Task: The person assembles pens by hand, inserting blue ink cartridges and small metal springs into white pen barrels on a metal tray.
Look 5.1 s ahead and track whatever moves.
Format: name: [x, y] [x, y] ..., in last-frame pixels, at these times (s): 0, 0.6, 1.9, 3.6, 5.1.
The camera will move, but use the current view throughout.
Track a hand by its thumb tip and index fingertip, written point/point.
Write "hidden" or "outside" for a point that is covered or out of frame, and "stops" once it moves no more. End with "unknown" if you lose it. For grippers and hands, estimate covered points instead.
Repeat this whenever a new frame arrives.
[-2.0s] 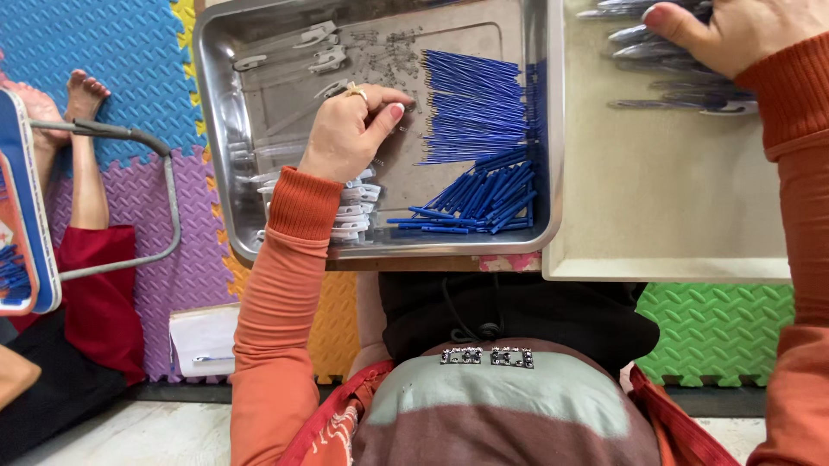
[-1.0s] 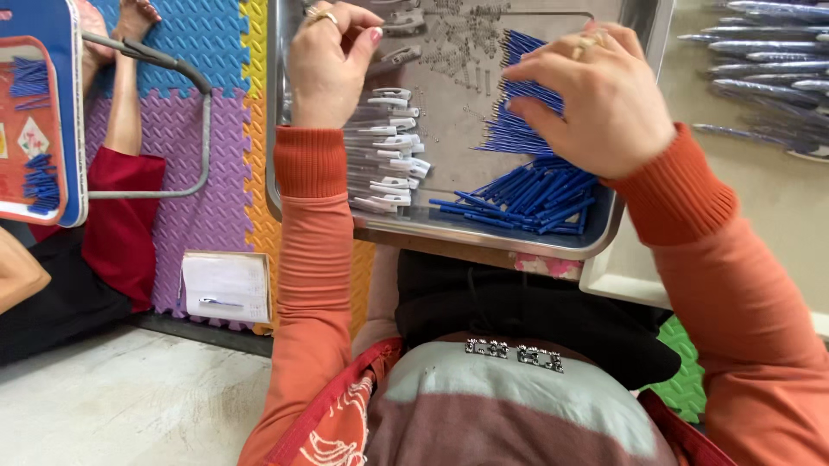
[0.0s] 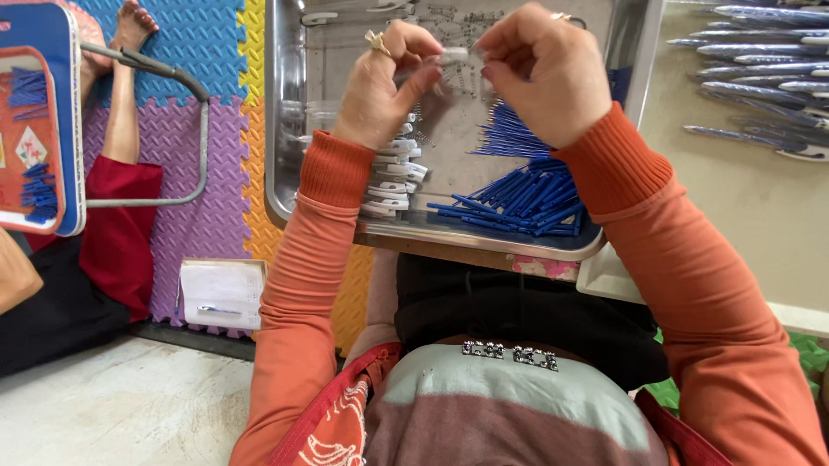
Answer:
clear pen barrel with white clip: [438, 58] [439, 72] [440, 59] [421, 67] [453, 69]
left hand: [440, 65]/[437, 52] [450, 77]/[456, 59] [446, 66]/[450, 50] [436, 60]/[435, 75] [459, 74]/[464, 64]
right hand: [487, 67]/[486, 52] [485, 65]/[479, 62] [537, 66]/[535, 79] unknown

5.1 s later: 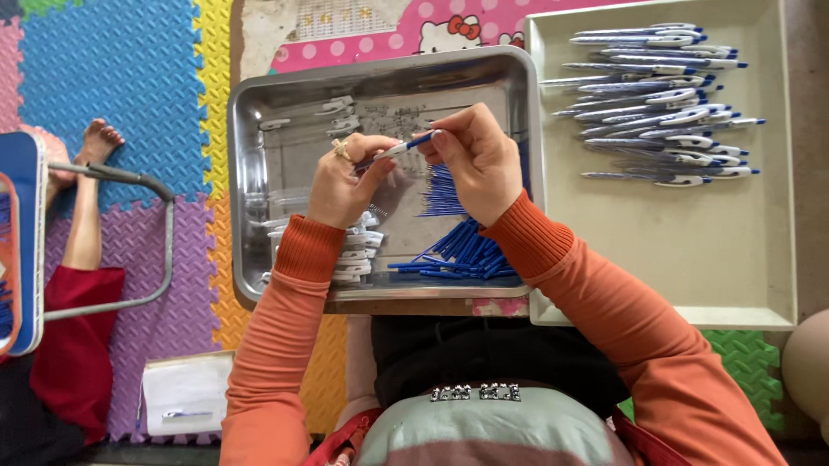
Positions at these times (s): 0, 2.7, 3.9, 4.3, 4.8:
clear pen barrel with white clip: hidden [328, 130] [379, 139] [381, 139] [386, 146]
left hand: [392, 158]/[396, 148] [317, 124]/[315, 119] [379, 143]/[373, 140] [382, 143]/[377, 140] [387, 149]/[383, 145]

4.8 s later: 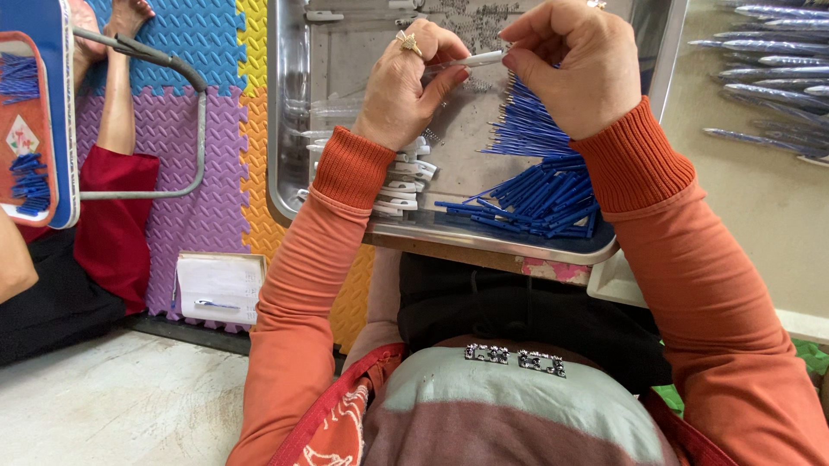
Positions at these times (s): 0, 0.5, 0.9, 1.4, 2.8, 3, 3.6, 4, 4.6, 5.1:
clear pen barrel with white clip: [466, 62] [468, 60] [469, 59] [473, 63] [467, 65] [470, 71] [474, 81] [476, 91] [479, 88] [465, 58]
thin blue ink cartridge: hidden hidden hidden hidden hidden hidden hidden [522, 92] [520, 88] [547, 37]
blue plastic pen plunger: hidden hidden [527, 168] [531, 60] hidden hidden [559, 96] [577, 86] [605, 68] [635, 50]
left hand: [468, 67]/[463, 60] [444, 43]/[439, 56] [473, 67]/[464, 56] [474, 69]/[468, 62] [468, 70]/[462, 63] [472, 78]/[466, 71] [477, 88]/[472, 81] [481, 101]/[478, 92] [485, 97]/[483, 89] [472, 70]/[466, 58]
right hand: [509, 55]/[508, 46] [509, 140]/[519, 129] [518, 173]/[522, 165] [551, 76]/[540, 65] [534, 108]/[545, 106] [541, 99]/[549, 93] [543, 94]/[545, 90] [534, 92]/[537, 94] [529, 75]/[531, 78] [600, 18]/[600, 11]

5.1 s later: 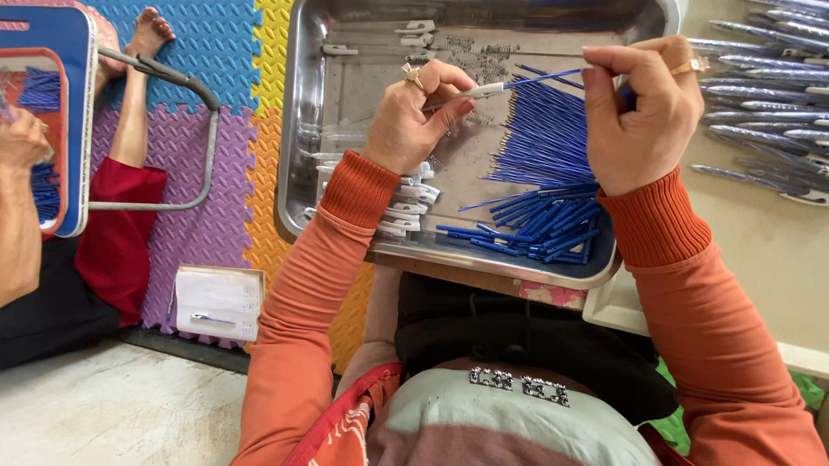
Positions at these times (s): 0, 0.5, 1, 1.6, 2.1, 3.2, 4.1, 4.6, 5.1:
clear pen barrel with white clip: [469, 93] [478, 107] [479, 106] [478, 107] [478, 109] [480, 106] [492, 119] [491, 113] [483, 103]
thin blue ink cartridge: [544, 78] [461, 112] [459, 111] [455, 112] [453, 113] [451, 116] hidden hidden [450, 114]
blue plastic pen plunger: [624, 93] [572, 100] [530, 105] [536, 109] [553, 91] [544, 96] [531, 116] [528, 108] [535, 91]
left hand: [475, 105]/[470, 93] [485, 115]/[483, 105] [483, 115]/[479, 106] [483, 114]/[478, 107] [483, 117]/[478, 106] [486, 116]/[481, 105] [494, 124]/[489, 116] [492, 120]/[490, 111] [483, 115]/[483, 104]
right hand: [592, 64]/[592, 57] [560, 83]/[534, 89] [540, 116]/[528, 117] [528, 115]/[521, 99] [550, 93]/[547, 85] [541, 101]/[522, 92] [516, 121]/[502, 95] [534, 106]/[537, 107] [548, 85]/[554, 89]

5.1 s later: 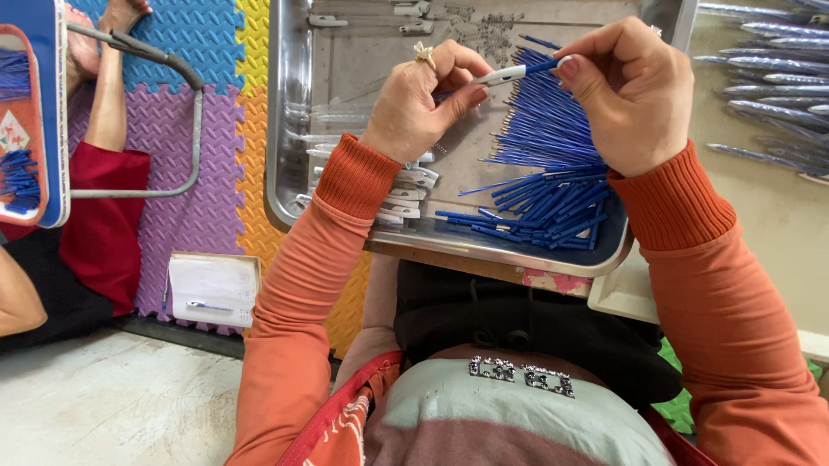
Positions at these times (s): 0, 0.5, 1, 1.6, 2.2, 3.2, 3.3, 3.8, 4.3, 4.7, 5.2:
clear pen barrel with white clip: [487, 79] [487, 82] [496, 90] [502, 86] outside hidden hidden hidden hidden hidden hidden
clear pen barrel with white clip: hidden hidden hidden hidden [401, 17] [412, 63] [413, 66] [438, 41] [452, 64] [461, 64] [454, 55]
thin blue ink cartridge: [451, 92] hidden hidden hidden outside hidden hidden hidden hidden hidden hidden
blue plastic pen plunger: [544, 65] [540, 70] [536, 84] [543, 76] hidden hidden hidden hidden hidden hidden hidden
small metal spring: hidden hidden hidden hidden hidden hidden hidden hidden [501, 69] [505, 58] [504, 50]
left hand: [487, 92]/[488, 80] [490, 92]/[488, 81] [496, 101]/[497, 90] [486, 84]/[496, 88] [466, 58]/[457, 73] [431, 60]/[406, 57] [430, 73]/[413, 64] [443, 52]/[428, 39] [467, 72]/[460, 53] [466, 75]/[474, 51] [457, 59]/[470, 44]
right hand: [559, 58]/[565, 62] [553, 61]/[559, 67] [534, 83]/[541, 83] [544, 77]/[545, 71] outside [743, 34]/outside [645, 52]/[648, 25] [484, 85]/[498, 85] [498, 87]/[506, 64] [509, 64]/[505, 54] [511, 55]/[515, 59]

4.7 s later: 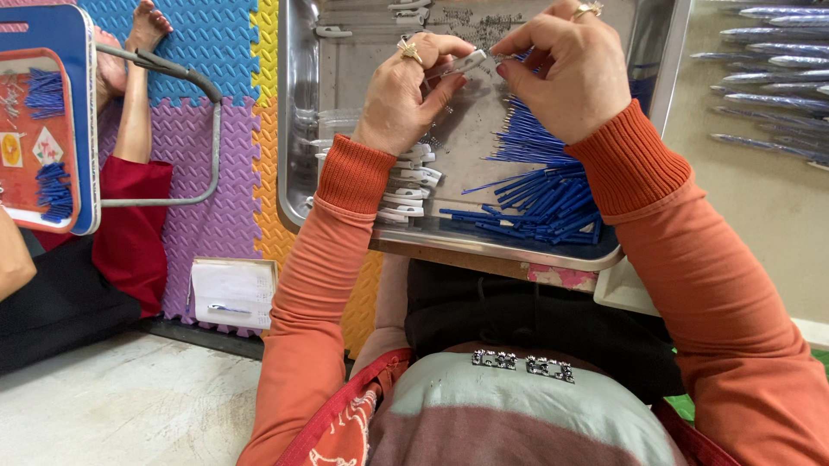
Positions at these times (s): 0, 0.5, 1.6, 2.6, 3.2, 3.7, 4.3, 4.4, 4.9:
clear pen barrel with white clip: [456, 66] [448, 58] [455, 79] [454, 77] [455, 80] [454, 82] [459, 85] [457, 89] [467, 99]
left hand: [463, 76]/[469, 53] [451, 62]/[465, 46] [480, 94]/[480, 76] [474, 84]/[474, 72] [474, 87]/[477, 73] [474, 87]/[477, 73] [476, 90]/[482, 71] [475, 95]/[481, 75] [481, 108]/[489, 85]
right hand: [504, 64]/[500, 55] [505, 55]/[509, 59] [490, 81]/[500, 78] [497, 52]/[504, 53] [494, 66]/[501, 67] [520, 40]/[536, 53] [557, 106]/[566, 109] stops

